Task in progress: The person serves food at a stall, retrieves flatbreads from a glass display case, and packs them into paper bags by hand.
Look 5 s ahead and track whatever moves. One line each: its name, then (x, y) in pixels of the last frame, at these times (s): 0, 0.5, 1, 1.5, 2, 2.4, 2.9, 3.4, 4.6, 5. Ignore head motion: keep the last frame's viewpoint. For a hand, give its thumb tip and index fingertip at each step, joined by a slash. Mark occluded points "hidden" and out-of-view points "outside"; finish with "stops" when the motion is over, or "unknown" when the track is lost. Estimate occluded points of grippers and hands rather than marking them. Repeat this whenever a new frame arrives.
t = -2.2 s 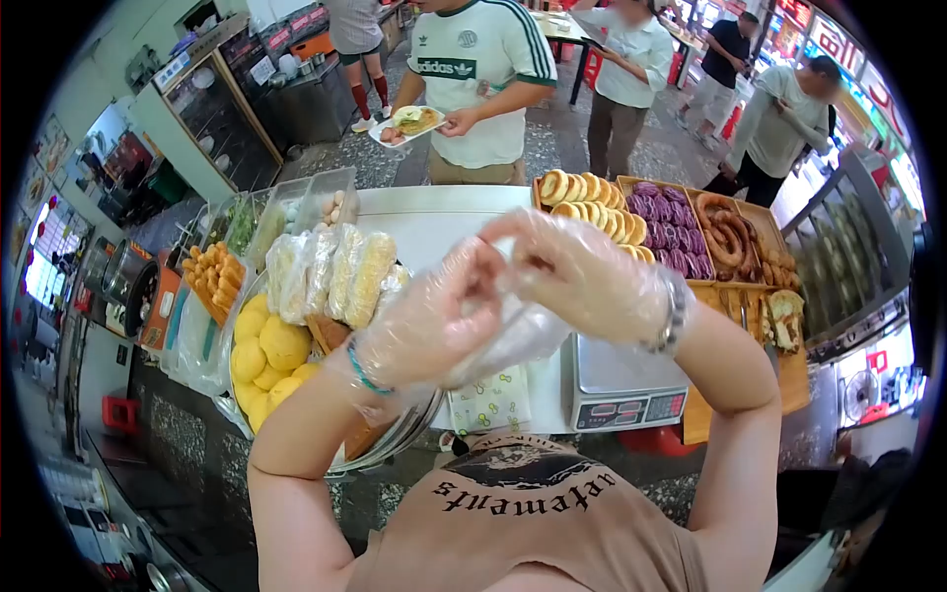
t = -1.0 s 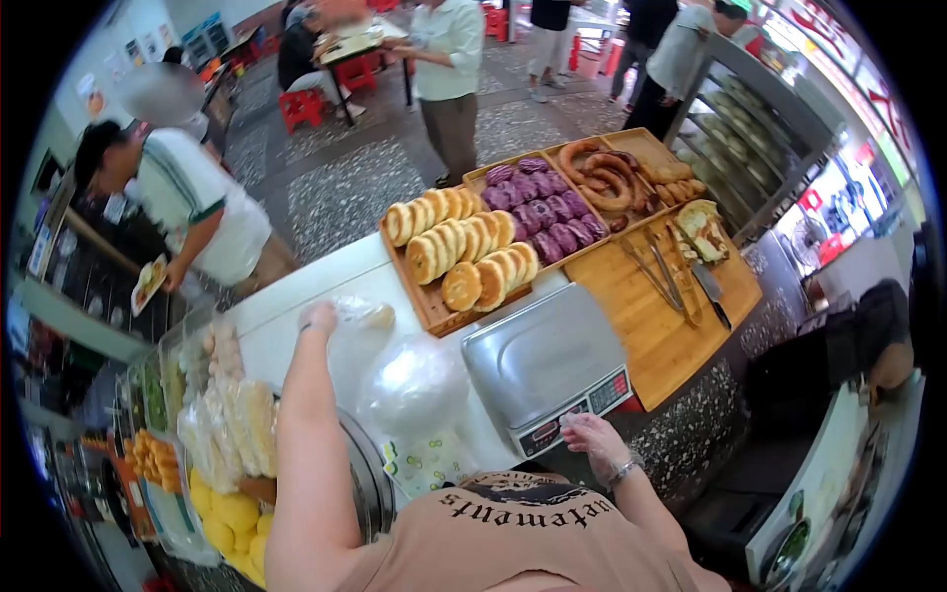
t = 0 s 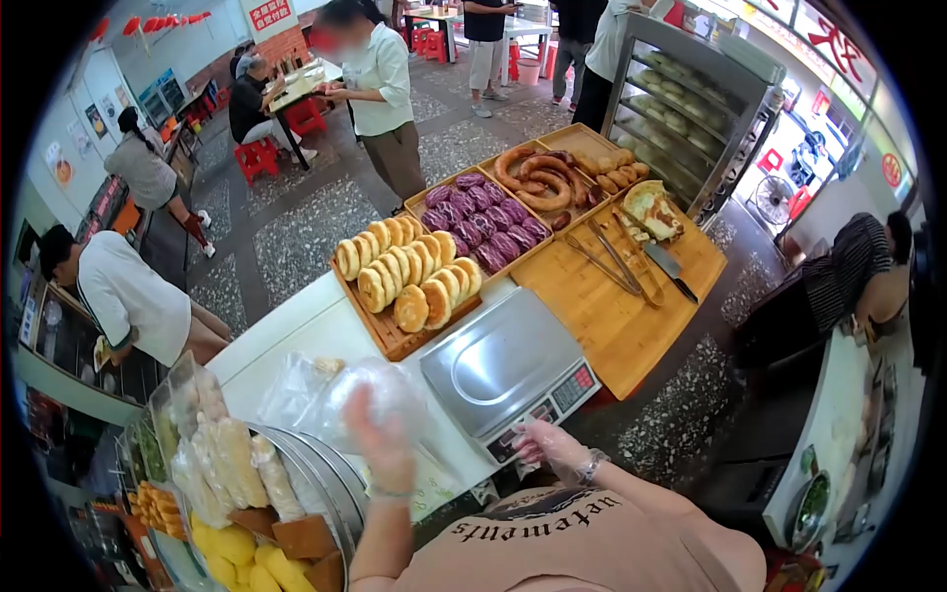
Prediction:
left hand: (390, 417)/(362, 391) (699, 362)/(697, 359) (785, 303)/(782, 300) (789, 244)/(787, 240) (793, 201)/(787, 198) (782, 188)/(778, 182) (724, 221)/(715, 209) (725, 206)/(716, 197) (821, 537)/(821, 529) (775, 455)/(767, 452)
right hand: (527, 426)/(521, 440) (704, 391)/(693, 396) (777, 323)/(772, 322) (773, 249)/(770, 238) (783, 221)/(777, 220) (771, 205)/(765, 203) (731, 227)/(720, 231) (740, 255)/(719, 257) (700, 450)/(701, 444) (670, 422)/(675, 422)

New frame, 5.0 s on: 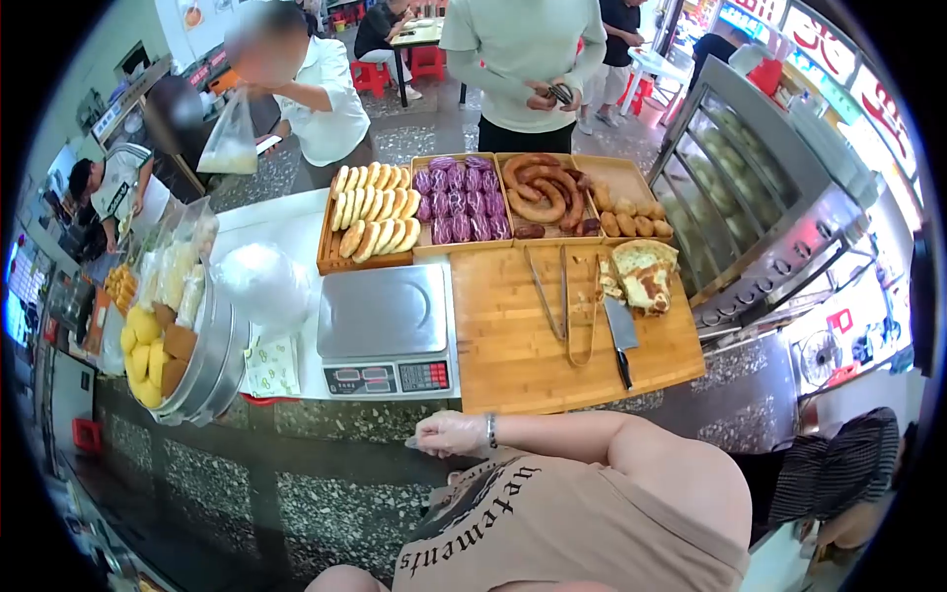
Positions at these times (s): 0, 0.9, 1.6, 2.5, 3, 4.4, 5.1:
left hand: (317, 512)/(304, 490) (207, 360)/(201, 328) (219, 381)/(201, 339) (294, 372)/(281, 323) (389, 405)/(393, 376) (789, 356)/(786, 346) (788, 333)/(782, 323)
right hand: (418, 446)/(428, 454) (333, 391)/(338, 401) (368, 378)/(376, 390) (403, 372)/(408, 365) (442, 386)/(449, 372) (873, 282)/(875, 275) (857, 204)/(854, 192)

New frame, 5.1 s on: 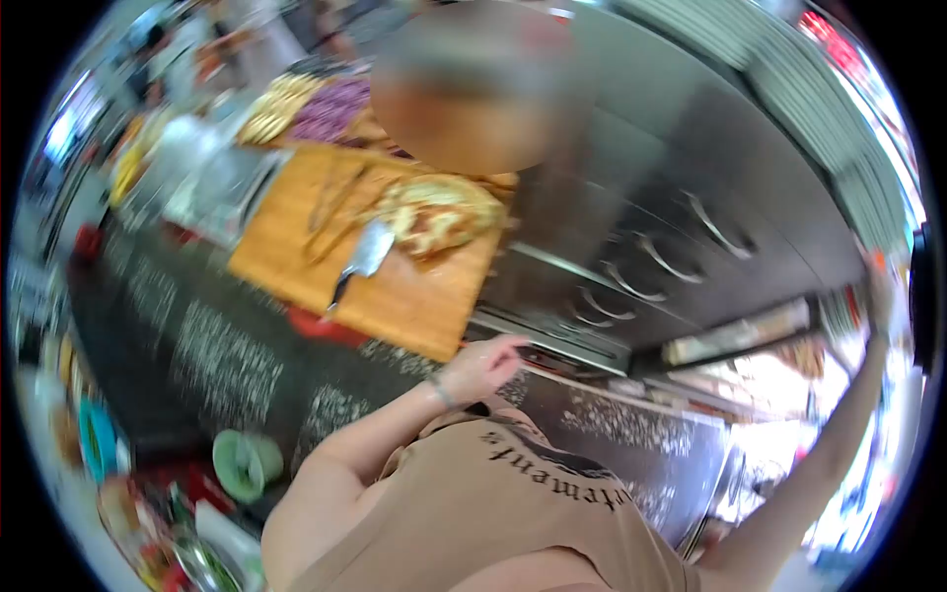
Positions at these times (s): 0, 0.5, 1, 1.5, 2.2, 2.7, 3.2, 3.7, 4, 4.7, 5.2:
orange plate: hidden (871, 261) (833, 381) (793, 450) (805, 381) (809, 381) (812, 371) (812, 391) (785, 432) (584, 508) (269, 450)
round green-flecked flatbread: hidden hidden hidden hidden hidden hidden (833, 363) (812, 389) (785, 430) (586, 504) (273, 448)
left hand: (516, 365)/(523, 344) (554, 352)/(558, 340) (673, 395)/(676, 386) (778, 422)/(771, 435) (801, 380)/(796, 374) (805, 393)/(803, 384) (806, 377)/(802, 371) (805, 395)/(799, 389) (775, 446)/(764, 440) (573, 534)/(544, 530) (274, 477)/(260, 464)
right hand: (871, 270)/(871, 245) (866, 272)/(869, 279) unknown

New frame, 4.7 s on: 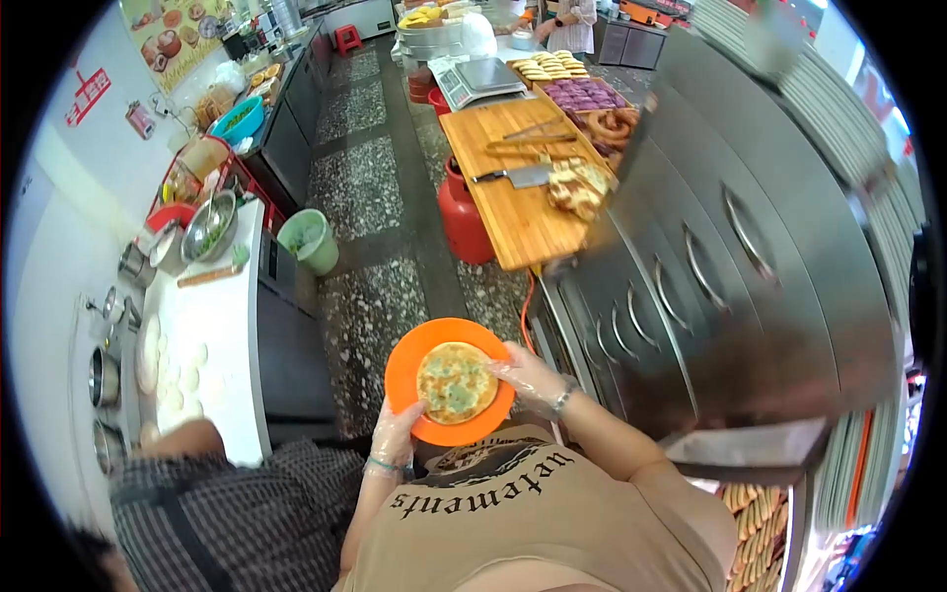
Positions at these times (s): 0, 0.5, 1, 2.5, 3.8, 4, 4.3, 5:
orange plate: (450, 380) (353, 168) (483, 87) (513, 100) stops
round green-flecked flatbread: (456, 382) (356, 170) (483, 88) (512, 100) stops
left hand: (418, 408)/(409, 382) (333, 187)/(333, 180) (376, 89)/(380, 90) (434, 48)/(442, 49) (444, 28)/(452, 29) (446, 23)/(455, 20) (461, 11)/(467, 9) (457, 4)/(462, 8)
right hand: (482, 368)/(481, 361) (378, 158)/(379, 167) (495, 99)/(491, 102) (435, 43)/(448, 49) outside (445, 18)/(455, 27) (442, 9)/(455, 17) (428, 24)/(429, 29)

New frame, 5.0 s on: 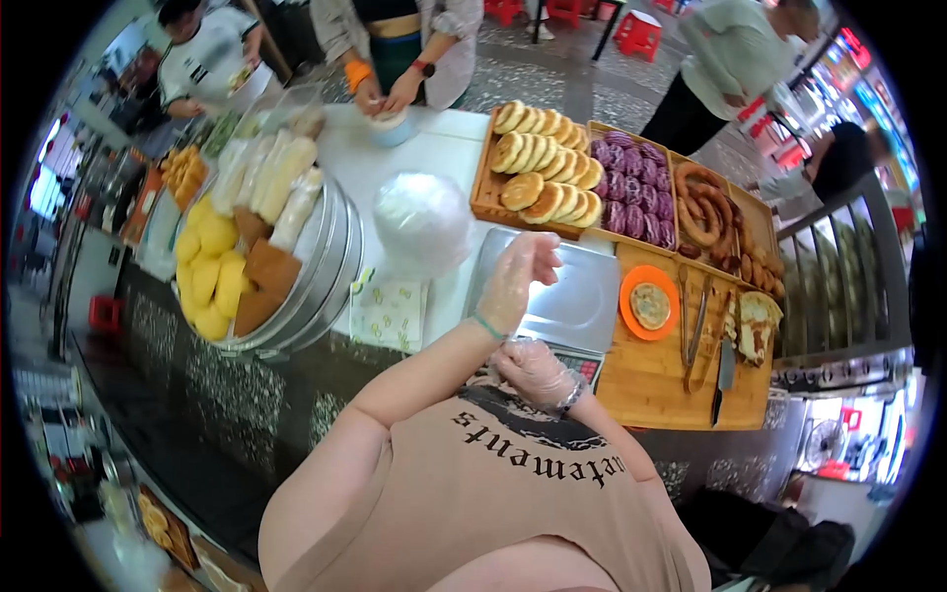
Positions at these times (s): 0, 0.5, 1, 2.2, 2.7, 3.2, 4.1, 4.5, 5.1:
left hand: (528, 244)/(554, 247) (563, 358)/(581, 336) (601, 364)/(610, 358) (577, 375)/(596, 362) (569, 357)/(580, 353) (594, 345)/(604, 328) (576, 357)/(585, 336) (578, 348)/(582, 335) (562, 332)/(568, 303)
right hand: (490, 362)/(497, 368) (573, 332)/(526, 342) (674, 286)/(635, 251) (605, 310)/(598, 304) (889, 241)/(901, 234) (731, 298)/(728, 298) (565, 374)/(550, 369) (553, 358)/(539, 355) (540, 354)/(549, 303)

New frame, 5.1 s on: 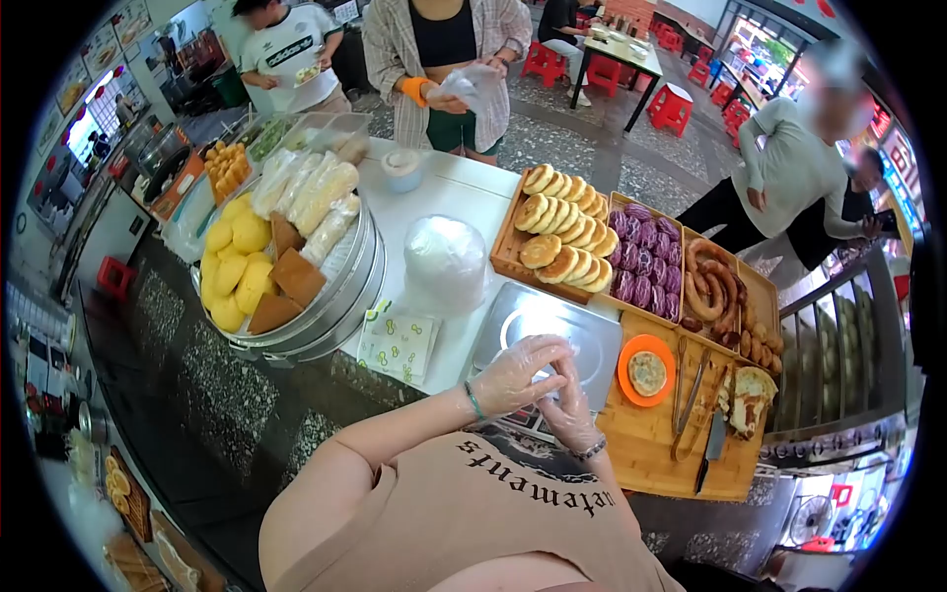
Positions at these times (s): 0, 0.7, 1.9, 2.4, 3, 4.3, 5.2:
left hand: (560, 378)/(569, 353) (559, 372)/(568, 369) (521, 355)/(540, 374) (395, 240)/(403, 236) (455, 238)/(461, 223) (556, 310)/(568, 291) (538, 330)/(544, 333)
right hand: (537, 398)/(551, 353) (521, 395)/(537, 347) (568, 369)/(546, 364) (538, 261)/(545, 262) (528, 178)/(533, 168) (489, 381)/(482, 381) (471, 375)/(470, 354)

